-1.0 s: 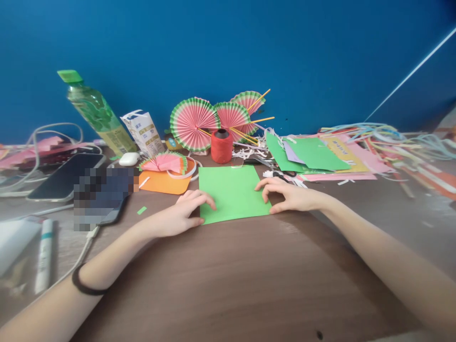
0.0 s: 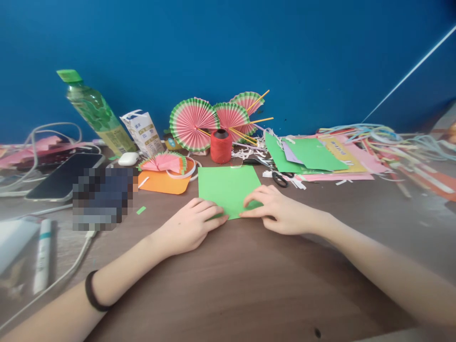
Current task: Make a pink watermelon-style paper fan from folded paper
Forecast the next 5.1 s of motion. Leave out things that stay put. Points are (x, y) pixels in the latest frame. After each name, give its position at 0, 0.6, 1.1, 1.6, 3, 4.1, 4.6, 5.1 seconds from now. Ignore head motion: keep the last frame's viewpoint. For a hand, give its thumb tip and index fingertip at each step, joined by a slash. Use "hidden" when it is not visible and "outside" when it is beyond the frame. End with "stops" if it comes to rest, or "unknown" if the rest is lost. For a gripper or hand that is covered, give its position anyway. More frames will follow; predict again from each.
left hand: (211, 223)/(229, 222) (214, 227)/(230, 221) (213, 225)/(213, 223) (212, 220)/(206, 222) (208, 212)/(204, 217) (210, 219)/(210, 218) (209, 214)/(207, 218) (206, 209)/(209, 211)
right hand: (265, 215)/(240, 221) (254, 221)/(247, 225) (250, 221)/(255, 217) (249, 217)/(255, 216) (249, 208)/(256, 208) (253, 215)/(250, 216) (253, 209)/(254, 211) (251, 204)/(254, 207)

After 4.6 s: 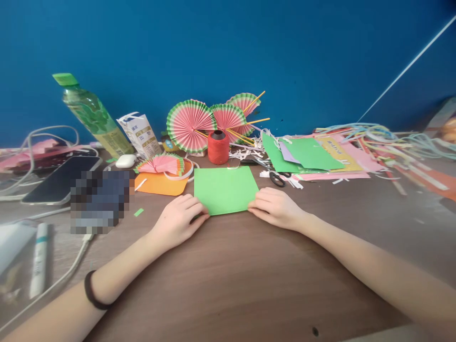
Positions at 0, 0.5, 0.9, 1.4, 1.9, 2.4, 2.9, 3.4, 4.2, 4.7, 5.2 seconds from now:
left hand: (207, 215)/(204, 219) (204, 210)/(206, 212) (201, 211)/(205, 214) (204, 214)/(209, 216) (204, 210)/(205, 215) (201, 207)/(203, 208) (200, 209)/(206, 211) (206, 212)/(208, 214) (202, 204)/(205, 205) (202, 209)/(224, 207) (204, 213)/(224, 206)
right hand: (251, 209)/(252, 212) (248, 205)/(251, 207) (248, 204)/(252, 205) (249, 207)/(252, 207) (248, 206)/(252, 208) (246, 200)/(253, 205) (246, 204)/(253, 203) (246, 205)/(252, 205) (246, 200)/(254, 206) (249, 202)/(234, 205) (249, 203)/(229, 210)

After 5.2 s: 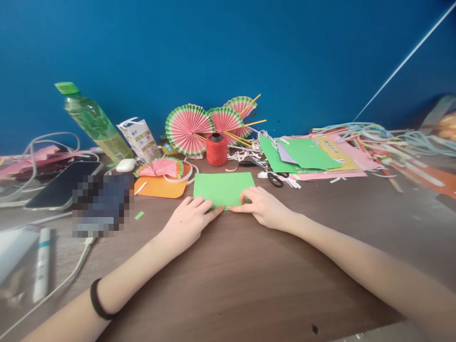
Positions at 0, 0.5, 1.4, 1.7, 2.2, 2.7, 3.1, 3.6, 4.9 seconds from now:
left hand: (204, 215)/(223, 208) (197, 214)/(207, 214) (200, 207)/(202, 211) (198, 208)/(201, 212) (201, 207)/(200, 211) (196, 206)/(200, 209) (201, 209)/(201, 210) stops
right hand: (248, 204)/(229, 211) (261, 202)/(257, 213) (249, 201)/(260, 203) (249, 202)/(259, 204) (250, 200)/(258, 203) (249, 199)/(260, 202) (251, 200)/(256, 203) (249, 205)/(249, 206) (248, 202)/(255, 205)

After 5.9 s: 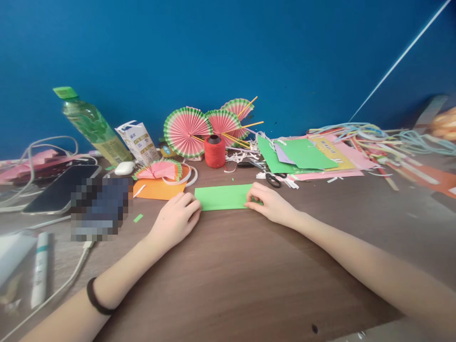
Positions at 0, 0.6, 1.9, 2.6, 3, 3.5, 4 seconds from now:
green paper sheet: (224, 198) (224, 197) (223, 196) (224, 212) (222, 197) (221, 200) (221, 201)
left hand: (199, 210)/(198, 214) (201, 209)/(198, 212) (198, 207)/(204, 205) (193, 218)/(199, 222) (196, 208)/(200, 210) (193, 214)/(200, 216) (200, 214)/(205, 213)
right hand: (246, 203)/(252, 204) (246, 202)/(252, 206) (245, 198)/(245, 202) (250, 217)/(246, 220) (247, 202)/(245, 206) (247, 203)/(249, 209) (247, 202)/(249, 210)

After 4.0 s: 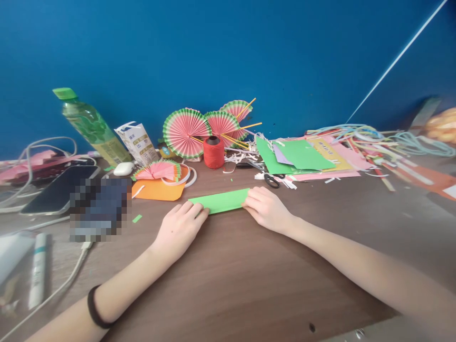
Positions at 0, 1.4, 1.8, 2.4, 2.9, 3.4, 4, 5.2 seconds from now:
green paper sheet: (220, 201) (224, 211) (224, 212) (221, 200) stops
left hand: (199, 214)/(204, 213) (215, 220)/(213, 227) (218, 222)/(214, 229) (201, 211)/(208, 211) (201, 210)/(200, 213) (199, 209)/(201, 209) (201, 212)/(198, 214) (197, 207)/(195, 212)
right hand: (246, 202)/(248, 210) (234, 217)/(239, 223) (231, 220)/(235, 223) (242, 202)/(240, 208) (241, 203)/(244, 207) (240, 205)/(247, 208) (240, 206)/(250, 204) (241, 200)/(252, 204)

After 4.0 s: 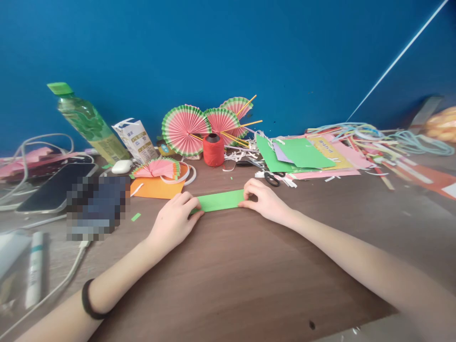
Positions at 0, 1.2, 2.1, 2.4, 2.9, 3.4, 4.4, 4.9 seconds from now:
left hand: (201, 210)/(198, 213) (197, 205)/(195, 210) (205, 221)/(210, 202) (210, 225)/(212, 205) (213, 226)/(215, 204) (210, 224)/(212, 203) (165, 184)/(168, 181) (165, 186)/(172, 178)
right hand: (240, 204)/(250, 203) (241, 198)/(252, 203) (241, 209)/(230, 206) (240, 214)/(223, 204) (235, 213)/(222, 207) (248, 206)/(244, 210) (241, 202)/(242, 206) (241, 203)/(242, 206)

